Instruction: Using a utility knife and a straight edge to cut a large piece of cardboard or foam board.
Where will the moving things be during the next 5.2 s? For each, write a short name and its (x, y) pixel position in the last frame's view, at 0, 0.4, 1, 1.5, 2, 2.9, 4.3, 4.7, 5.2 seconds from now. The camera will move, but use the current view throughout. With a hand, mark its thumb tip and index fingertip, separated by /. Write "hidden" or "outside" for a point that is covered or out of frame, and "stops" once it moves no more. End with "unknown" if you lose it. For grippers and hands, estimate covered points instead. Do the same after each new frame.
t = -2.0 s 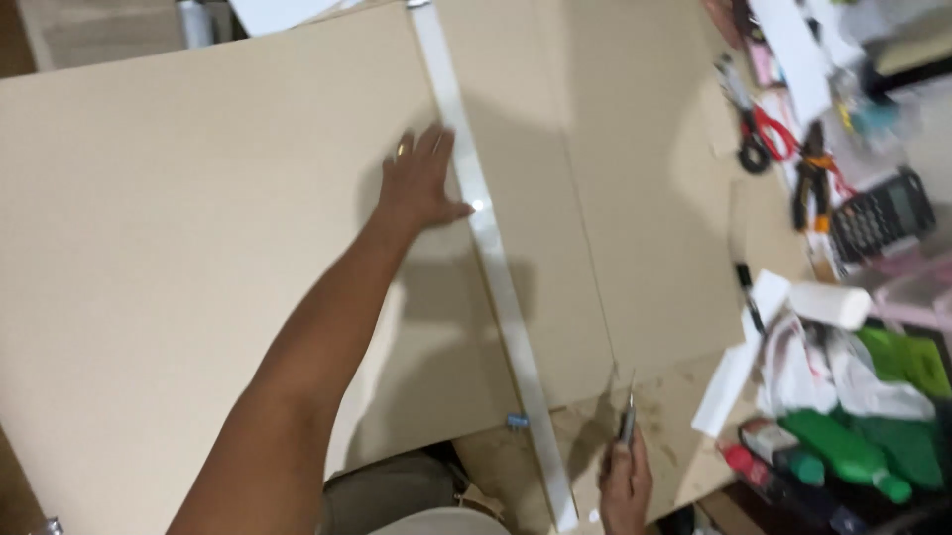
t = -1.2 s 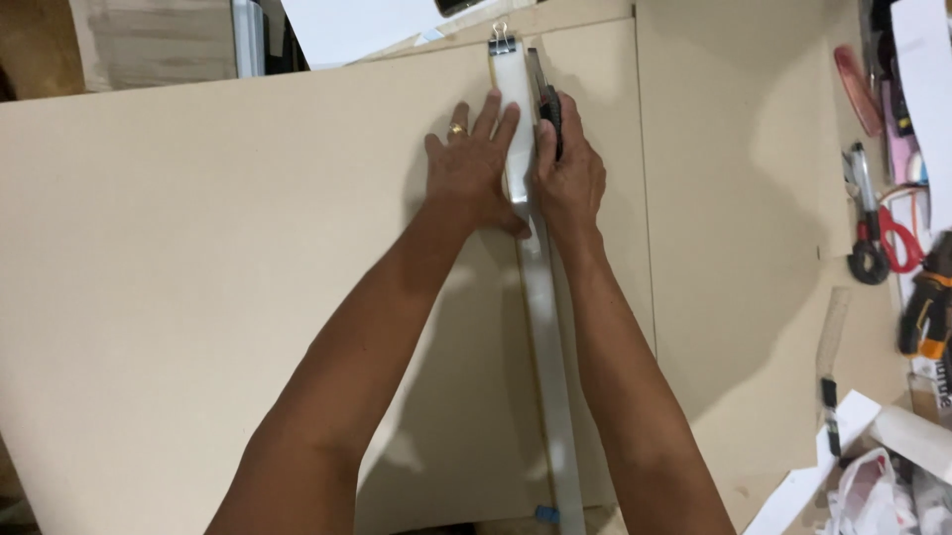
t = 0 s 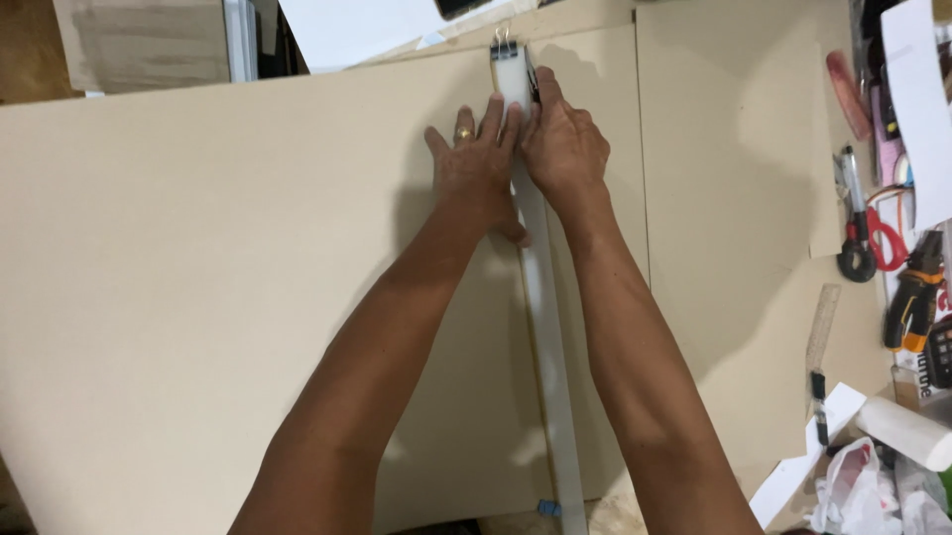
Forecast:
black utility knife: (534, 83) (536, 105) (551, 190) (555, 251) (558, 261) (575, 413) outside (587, 534) outside
left hand: (527, 247)/(515, 104) (526, 250)/(517, 104) (524, 242)/(518, 104) (529, 244)/(516, 152) (548, 403)/(534, 291) (555, 403)/(530, 288) (555, 471)/(545, 359) (556, 468)/(545, 360) (556, 420)/(534, 319)
right hand: (534, 106)/(538, 72) (544, 132)/(541, 98) (554, 221)/(562, 181) (556, 283)/(567, 240) (559, 288)/(563, 248) (576, 439)/(584, 402) outside/(595, 531) outside/(593, 533) outside/(652, 527)

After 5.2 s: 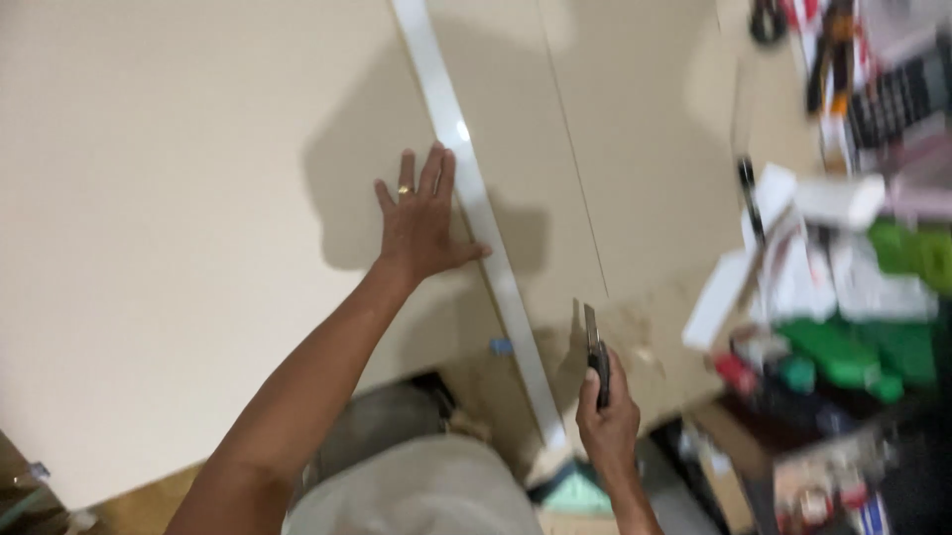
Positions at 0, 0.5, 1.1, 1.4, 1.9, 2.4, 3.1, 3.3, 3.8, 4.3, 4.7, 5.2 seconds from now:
black utility knife: (597, 364) outside outside outside outside outside (459, 81) (458, 88) (497, 211) (510, 247) (546, 363) (587, 380)
left hand: (488, 255)/(445, 154) (423, 74)/outside (425, 69)/outside (422, 70)/outside (420, 67)/outside (416, 68)/outside (448, 193)/(430, 76) (453, 209)/(429, 85) (459, 212)/(429, 91) (486, 267)/(457, 154) (485, 270)/(456, 156) (491, 269)/(483, 159)
right hand: (593, 376)/(602, 347) (455, 27)/outside outside outside outside outside (462, 106)/(467, 70) (457, 111)/(463, 76) (501, 237)/(504, 198) (515, 271)/(515, 233) (551, 391)/(554, 348) (586, 402)/(600, 378)

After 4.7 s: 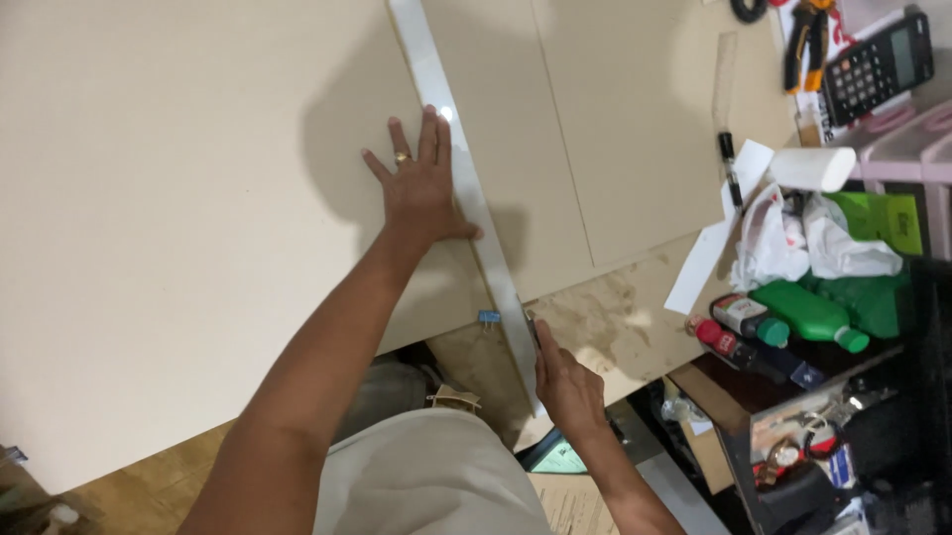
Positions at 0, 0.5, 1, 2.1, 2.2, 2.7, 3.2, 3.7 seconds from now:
black utility knife: (534, 333) (573, 349) (629, 354) stops
rectangular beige cardboard panel: (509, 104) (509, 104) (502, 105) (481, 66) (482, 91) (389, 154) (302, 119) (186, 141)
rectangular beige cardboard panel: (635, 82) (635, 82) (635, 82) (621, 29) (612, 54) (499, 128) (499, 146) (525, 122)
left hand: (474, 239)/(442, 122) (479, 238)/(470, 125) (475, 242)/(450, 118) (371, 59)/(420, 73) (434, 68)/(452, 64) (390, 226)/(380, 205) (248, 216)/(276, 216) (138, 252)/(136, 224)
right hand: (540, 359)/(542, 317) (573, 370)/(587, 347) (587, 268)/(588, 260) (597, 257)/(601, 237) (581, 281)/(586, 262) (533, 358)/(544, 354) (544, 355)/(549, 371) (586, 377)/(583, 365)

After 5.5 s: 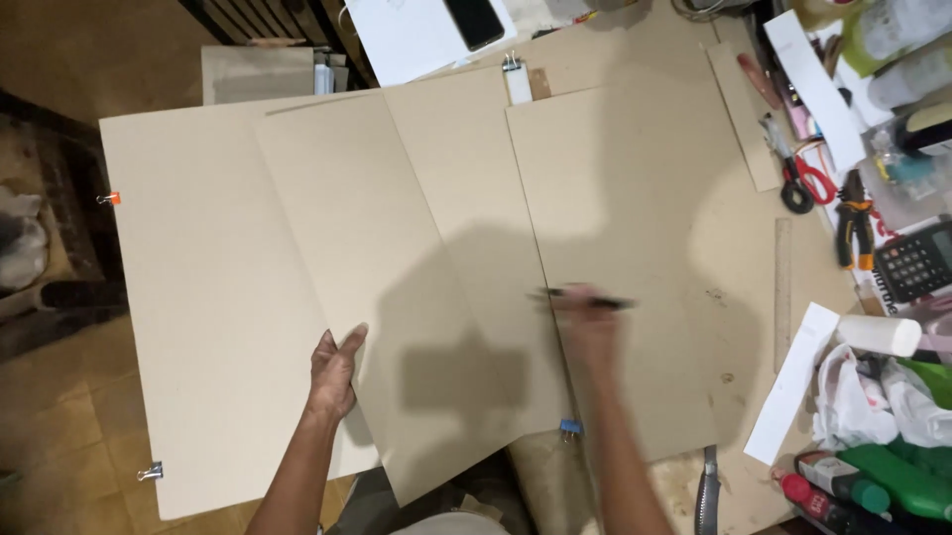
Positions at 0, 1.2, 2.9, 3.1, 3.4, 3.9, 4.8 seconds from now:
rectangular beige cardboard panel: (416, 290) (464, 329) outside stops
rectangular beige cardboard panel: (617, 267) (617, 267) (617, 267) (617, 267) (617, 267) (617, 267) (545, 280)
black pen: (588, 299) outside hidden hidden hidden (702, 479) (684, 483)
left hand: (367, 333)/(355, 326) (387, 402)/(379, 374) (392, 519)/(396, 496) (367, 519)/(376, 500) (336, 476)/(348, 459) (323, 469)/(329, 454) (511, 343)/(505, 325)
right hand: (580, 296)/(577, 289) outside unknown

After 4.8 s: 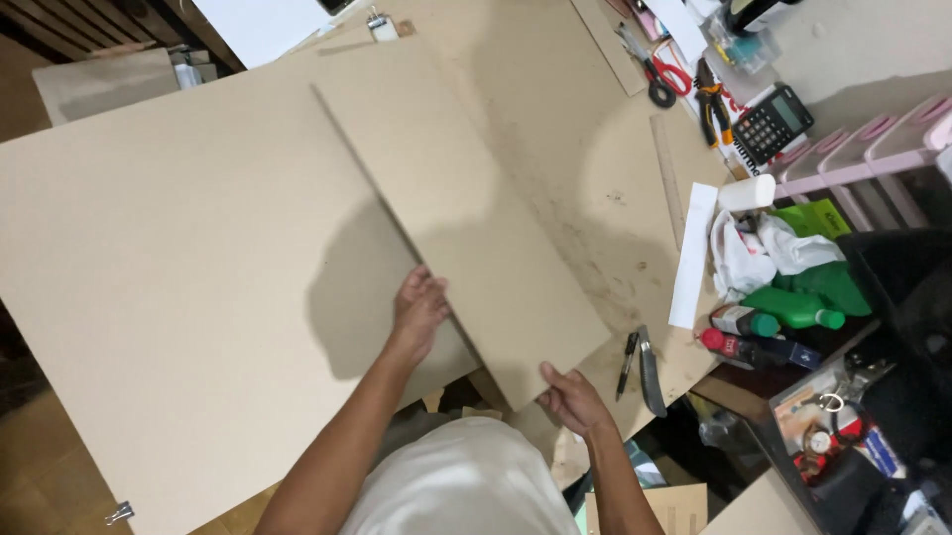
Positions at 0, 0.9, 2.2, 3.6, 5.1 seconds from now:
long white straight edge: (384, 33) (384, 33) (384, 33) (446, 117) (636, 208)
rectangular beige cardboard panel: (461, 223) (295, 229) (295, 220) stops
blue binder clip: hidden (521, 354) (525, 363) (654, 245) (654, 245)
black binder clip: (378, 21) (378, 21) (378, 21) (381, 14) (671, 255)
left hand: (440, 285)/(432, 272) (304, 340)/(292, 321) (423, 343)/(422, 313) (370, 14)/(364, 16) (189, 359)/(147, 364)
right hand: (544, 367)/(549, 400) (520, 356)/(520, 356) (523, 375)/(521, 384) (493, 287)/(518, 271) (657, 255)/(676, 243)

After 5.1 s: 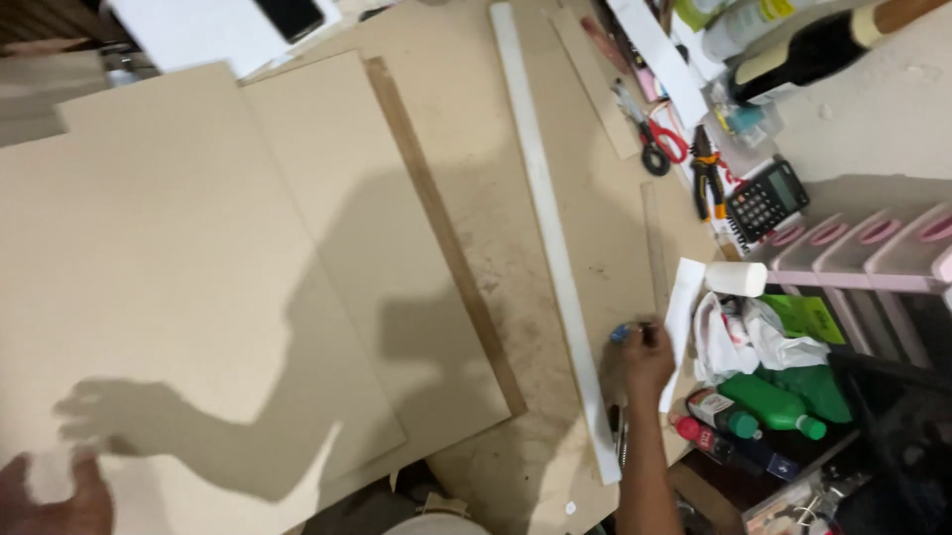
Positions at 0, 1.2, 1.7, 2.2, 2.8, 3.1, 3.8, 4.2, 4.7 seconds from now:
large beige cardboard sheet: (193, 312) (209, 324) (339, 271) (378, 240) (378, 224) (379, 233) (371, 232) (370, 228) (393, 232)
rectangular beige cardboard panel: (238, 282) (280, 290) (394, 258) (437, 230) (431, 215) (435, 221) (435, 224) (428, 214) (444, 225)
orange binder clip: hidden outside (10, 175) (112, 152) (117, 135) (125, 142) (125, 152) (132, 148) (148, 170)
left hand: (81, 452)/(23, 463) (16, 478)/outside (126, 387)/(84, 392) (185, 347)/(146, 330) (134, 399)/(84, 396) (127, 423)/(121, 405) (166, 433)/(111, 407) (233, 392)/(162, 380) (252, 394)/(193, 376)
right hand: (632, 332)/(654, 319) (480, 347)/(497, 357) (566, 340)/(583, 353) (591, 323)/(608, 332) (597, 330)/(608, 323) (599, 332)/(610, 325) (605, 341)/(606, 329) (584, 355)/(586, 347) (489, 385)/(538, 343)

